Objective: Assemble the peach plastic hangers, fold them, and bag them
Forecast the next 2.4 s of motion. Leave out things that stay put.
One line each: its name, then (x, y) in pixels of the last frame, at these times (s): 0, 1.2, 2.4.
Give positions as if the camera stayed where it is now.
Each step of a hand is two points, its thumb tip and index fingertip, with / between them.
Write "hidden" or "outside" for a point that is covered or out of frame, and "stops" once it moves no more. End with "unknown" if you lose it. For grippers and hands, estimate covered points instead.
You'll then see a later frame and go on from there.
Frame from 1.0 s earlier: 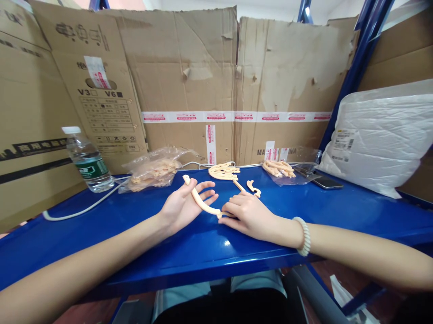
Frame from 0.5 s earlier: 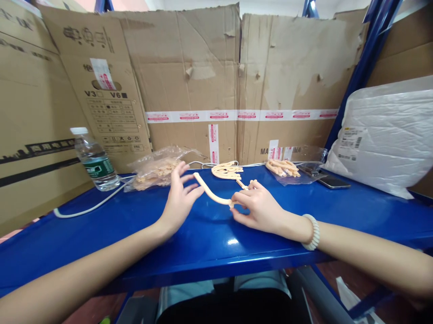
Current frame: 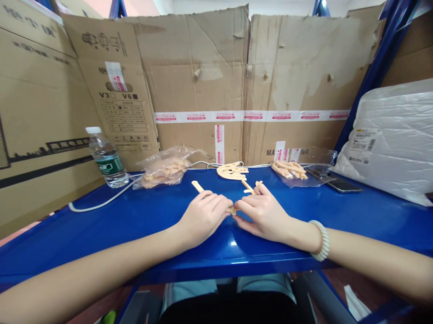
peach curved hanger arm: (210, 201) (221, 200) (214, 196)
peach hanger hook: (233, 211) (234, 192) (233, 193)
left hand: (230, 210)/(230, 211) (225, 213)/(227, 216) (219, 206)/(221, 208)
right hand: (235, 212)/(242, 213) (237, 202)/(235, 203) (257, 197)/(252, 188)

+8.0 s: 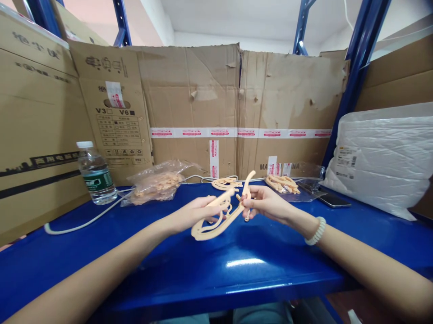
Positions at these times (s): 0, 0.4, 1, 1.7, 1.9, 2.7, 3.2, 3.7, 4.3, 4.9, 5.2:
peach folding hanger body: (216, 218) (215, 234) (213, 248) (211, 229) (211, 229) (215, 226) (216, 215) (212, 209) (202, 206) stops
peach curved hanger arm: hidden hidden hidden hidden hidden hidden (234, 227) (236, 220) (245, 208) stops
small peach hanger clip: hidden (258, 198) (259, 228) (258, 197) (258, 198) (251, 200) stops
left hand: (224, 209)/(225, 212) (233, 221)/(232, 222) (230, 223)/(223, 239) (225, 202)/(228, 211) (224, 201)/(228, 210) (212, 192)/(224, 202) (224, 203)/(221, 212) (218, 197)/(213, 207) (205, 195)/(206, 204) stops
right hand: (241, 202)/(244, 200) (239, 214)/(243, 211) (244, 221)/(236, 229) (260, 204)/(255, 195) (259, 200)/(256, 192) (232, 256)/(228, 249) (230, 230)/(230, 225) (233, 221)/(237, 227) (244, 206)/(241, 213) (243, 222)/(238, 219) (245, 220)/(242, 219)

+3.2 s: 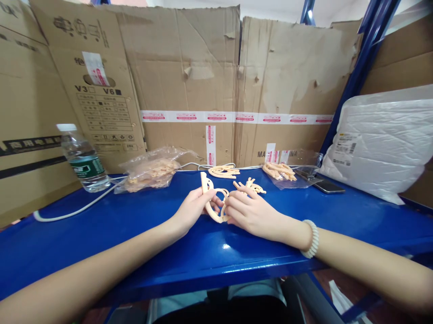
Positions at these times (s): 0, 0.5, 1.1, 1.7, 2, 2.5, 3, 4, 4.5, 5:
peach folding hanger body: (212, 202) (207, 196) (198, 193) (199, 194) (199, 194) (217, 202) (216, 197) (207, 213) (206, 219) (202, 220)
peach curved hanger arm: (230, 213) (232, 206) (241, 194) (242, 194) (243, 193) hidden hidden (241, 188) stops
small peach hanger clip: hidden hidden hidden hidden hidden hidden hidden (247, 216) (251, 221) (234, 207)
left hand: (220, 190)/(217, 199) (214, 184)/(209, 193) (201, 182)/(202, 191) (202, 183)/(203, 191) (202, 182)/(203, 191) (227, 203)/(229, 203) (223, 198)/(228, 197) (214, 200)/(223, 196) (217, 204)/(215, 208) (216, 203)/(213, 203)
right hand: (226, 215)/(226, 211) (229, 207)/(232, 212) (240, 193)/(238, 200) (239, 208)/(235, 205) (241, 206)/(238, 205) (229, 211)/(226, 209) (233, 200)/(225, 196) (229, 199)/(227, 207) (227, 205)/(228, 215) (227, 209)/(235, 223)

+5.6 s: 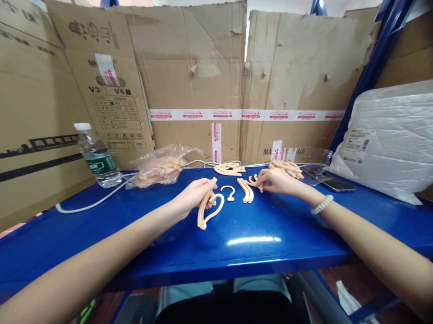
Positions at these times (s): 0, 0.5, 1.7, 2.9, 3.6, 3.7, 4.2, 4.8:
peach folding hanger body: (204, 205) (212, 206) (211, 200) (207, 195) stops
peach hanger hook: hidden hidden (237, 209) (230, 193) stops
left hand: (219, 178)/(217, 188) (214, 179)/(213, 186) (232, 209)/(227, 214) (207, 201)/(213, 205) (218, 201)/(215, 200) (218, 202)/(216, 200) (219, 201)/(218, 198) (216, 204)/(220, 196)
right hand: (263, 185)/(258, 191) (232, 229)/(221, 209) (236, 214)/(239, 212) (230, 194)/(220, 194) (255, 181)/(247, 174) (263, 189)/(253, 179) (267, 192)/(260, 191) (272, 190)/(257, 184)

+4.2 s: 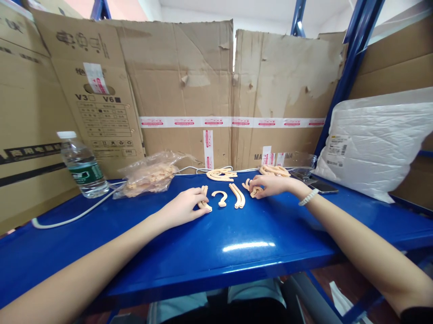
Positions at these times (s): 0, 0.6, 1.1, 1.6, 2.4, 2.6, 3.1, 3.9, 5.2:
peach folding hanger body: (202, 200) (201, 203) (196, 191) stops
small peach hanger clip pair: (260, 191) (259, 191) (258, 187) (254, 184) (259, 191) stops
left hand: (210, 209)/(210, 205) (207, 211)/(211, 203) (200, 210)/(207, 204) (195, 212)/(209, 198) (198, 208)/(208, 207) (199, 210)/(209, 208) (200, 213)/(211, 209) stops
right hand: (258, 197)/(252, 196) (263, 195)/(248, 190) (255, 181)/(250, 179) (255, 187)/(247, 185) (268, 170)/(265, 174) (266, 173)/(263, 175) (265, 176)/(261, 176) (249, 170)/(245, 169) (223, 176)/(218, 169)

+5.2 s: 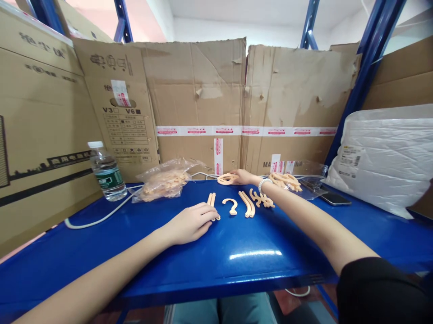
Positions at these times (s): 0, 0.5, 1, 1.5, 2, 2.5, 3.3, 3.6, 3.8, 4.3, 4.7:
peach hanger hook: (233, 206) (233, 206) (228, 198) (222, 192) stops
peach curved hanger arm: (247, 203) (247, 203) (247, 203) (247, 199) (244, 192) stops
peach curved hanger arm: (251, 203) (251, 203) (251, 203) (252, 198) (248, 191) stops
peach hanger hook: (233, 204) (233, 204) (229, 198) (225, 192) stops
small peach hanger clip: (255, 198) (255, 198) (255, 198) (255, 198) (255, 198) (252, 189) hidden hidden hidden hidden hidden
peach folding hanger: (229, 178) (238, 174) (262, 165) (270, 164) (269, 164) (264, 165) (232, 212) (226, 199) (218, 199) (223, 218) (220, 227)
left hand: (211, 221)/(220, 221) (209, 217)/(216, 209) (230, 204)/(232, 209) (258, 218)/(259, 217) (263, 205)/(267, 203) (289, 213)/(276, 197) (231, 205)/(232, 204) (222, 197)/(222, 195) (207, 184)/(205, 184) (230, 215)/(228, 215) (232, 214)/(233, 219)
right hand: (233, 183)/(228, 175) (242, 177)/(239, 177) (264, 169)/(265, 169) (270, 169)/(273, 166) (270, 168)/(273, 166) (266, 170)/(268, 168) (234, 202)/(233, 192) (236, 202)/(238, 200) (238, 201)/(241, 202) (237, 206)/(243, 199) (235, 211)/(236, 209)

